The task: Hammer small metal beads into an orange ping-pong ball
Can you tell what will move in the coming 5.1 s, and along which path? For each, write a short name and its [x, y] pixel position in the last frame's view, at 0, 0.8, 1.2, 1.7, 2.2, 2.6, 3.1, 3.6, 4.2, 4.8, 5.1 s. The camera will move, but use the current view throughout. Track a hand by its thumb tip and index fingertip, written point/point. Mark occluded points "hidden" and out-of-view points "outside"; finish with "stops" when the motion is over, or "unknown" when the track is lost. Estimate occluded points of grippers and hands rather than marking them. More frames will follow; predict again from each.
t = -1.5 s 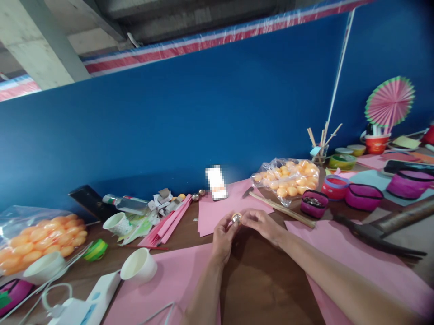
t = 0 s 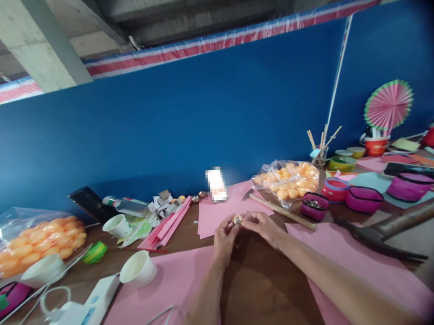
orange ping-pong ball with metal studs: [237, 220] [238, 221] [237, 220] [238, 221] [239, 222] [237, 224] [229, 228] [223, 225] [213, 219] stops
small hammer with light wooden handle: [279, 209] [279, 209] [279, 209] [279, 209] [279, 209] [279, 209] [279, 209] [279, 211] [257, 212] [252, 220] [251, 220]
left hand: [239, 224]/[236, 214] [240, 224]/[237, 214] [238, 223]/[236, 213] [237, 223]/[236, 214] [236, 223]/[237, 215] [232, 221]/[238, 217] [223, 220]/[231, 222] [217, 220]/[224, 217] [212, 218]/[208, 213] [205, 219]/[210, 217] [207, 220]/[210, 217]
right hand: [243, 223]/[246, 226] [244, 222]/[246, 225] [244, 219]/[243, 219] [241, 224]/[238, 218] [241, 225]/[239, 218] [240, 228]/[237, 219] [259, 210]/[257, 201] [275, 206]/[269, 202] [253, 212]/[250, 208] [248, 221]/[240, 211] [247, 222]/[240, 211]

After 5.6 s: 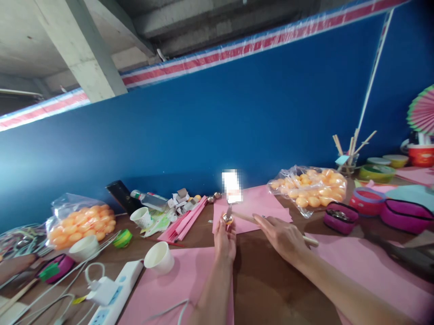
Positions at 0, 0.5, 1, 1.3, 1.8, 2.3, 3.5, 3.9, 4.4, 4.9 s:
orange ping-pong ball with metal studs: [227, 218] [227, 217] [227, 217] [228, 218] [228, 218] [229, 217] [229, 219] [229, 218] [238, 222] [243, 224]
small hammer with light wooden handle: [269, 226] [271, 222] [270, 225] [269, 226] [270, 225] [270, 225] [270, 226] [285, 216] [299, 217] [298, 217]
left hand: [223, 218]/[223, 214] [223, 218]/[225, 215] [223, 218]/[226, 217] [224, 218]/[226, 217] [224, 218]/[224, 213] [227, 219]/[224, 212] [227, 219]/[224, 212] [228, 218]/[225, 212] [235, 218]/[236, 217] [244, 222]/[241, 218]
right hand: [264, 225]/[255, 215] [267, 222]/[259, 211] [264, 224]/[257, 213] [263, 225]/[256, 214] [264, 224]/[257, 213] [263, 225]/[256, 214] [263, 225]/[256, 215] [276, 214]/[269, 205] [288, 211]/[279, 204] [266, 221]/[264, 222]

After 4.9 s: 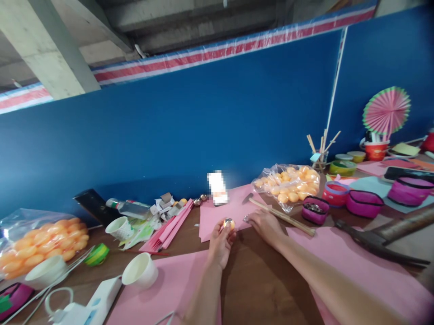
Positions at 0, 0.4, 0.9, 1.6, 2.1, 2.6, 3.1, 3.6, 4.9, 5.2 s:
orange ping-pong ball with metal studs: [229, 225] [229, 223] [230, 224] [231, 221] [237, 221] stops
left hand: [229, 223]/[227, 219] [230, 224]/[227, 218] [231, 224]/[227, 218] [231, 224]/[228, 215] [235, 225]/[232, 214] stops
right hand: [251, 219]/[249, 221] [252, 219]/[252, 222] [251, 218]/[251, 221] [248, 216]/[248, 219] [245, 220]/[243, 222] [246, 221]/[243, 224] [245, 222]/[241, 225] [245, 222]/[242, 226] stops

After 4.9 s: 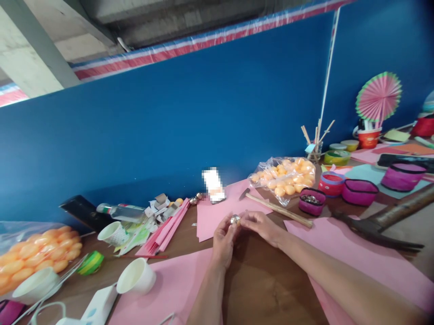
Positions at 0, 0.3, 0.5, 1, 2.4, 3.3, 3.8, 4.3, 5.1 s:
right hand: [242, 221]/[242, 227] [242, 221]/[242, 226] [242, 221]/[242, 225] [242, 221]/[241, 226] [242, 221]/[241, 226] [242, 221]/[241, 224] [241, 219]/[240, 218] [241, 224]/[236, 219] [240, 227]/[230, 220]

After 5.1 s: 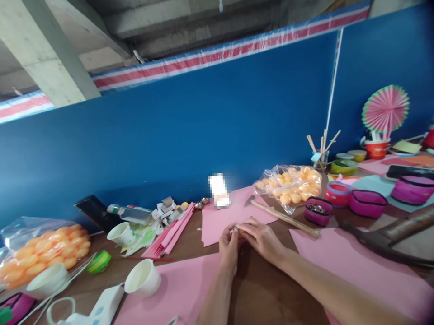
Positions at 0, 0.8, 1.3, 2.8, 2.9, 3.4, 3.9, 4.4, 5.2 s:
orange ping-pong ball with metal studs: [236, 229] [223, 226] [216, 225] [218, 225] [220, 224] [229, 226] [232, 227] stops
small hammer with light wooden handle: [282, 216] [281, 214] [257, 226] [264, 219] [273, 215] [280, 216] stops
left hand: [237, 228]/[238, 222] [218, 224]/[218, 218] [214, 224]/[212, 220] [216, 224]/[216, 222] [217, 224]/[217, 222] [225, 225]/[225, 224] [227, 225]/[228, 224] [228, 225]/[229, 224] [229, 224]/[229, 220]
right hand: [246, 232]/[236, 225] [277, 211]/[269, 206] [252, 227]/[244, 217] [258, 218]/[251, 209] [265, 213]/[258, 205] [269, 211]/[259, 205] [253, 222]/[250, 224] [254, 220]/[252, 222] [255, 220]/[254, 223]

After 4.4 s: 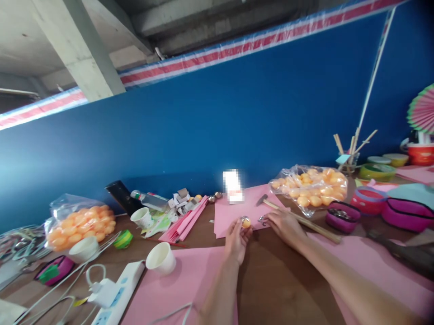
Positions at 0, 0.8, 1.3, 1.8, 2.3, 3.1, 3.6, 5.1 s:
orange ping-pong ball with metal studs: [245, 222] [247, 222] [247, 223] [249, 222] [253, 222] stops
left hand: [242, 220]/[242, 219] [243, 220]/[243, 215] [244, 220]/[243, 217] [248, 222]/[243, 213] [253, 225]/[249, 215] [257, 227]/[251, 216] stops
right hand: [268, 219]/[266, 221] [270, 219]/[268, 222] [272, 220]/[272, 223] [273, 219]/[270, 220] [261, 224]/[258, 224] [262, 225]/[259, 227] [262, 225]/[259, 228] [262, 222]/[260, 220]

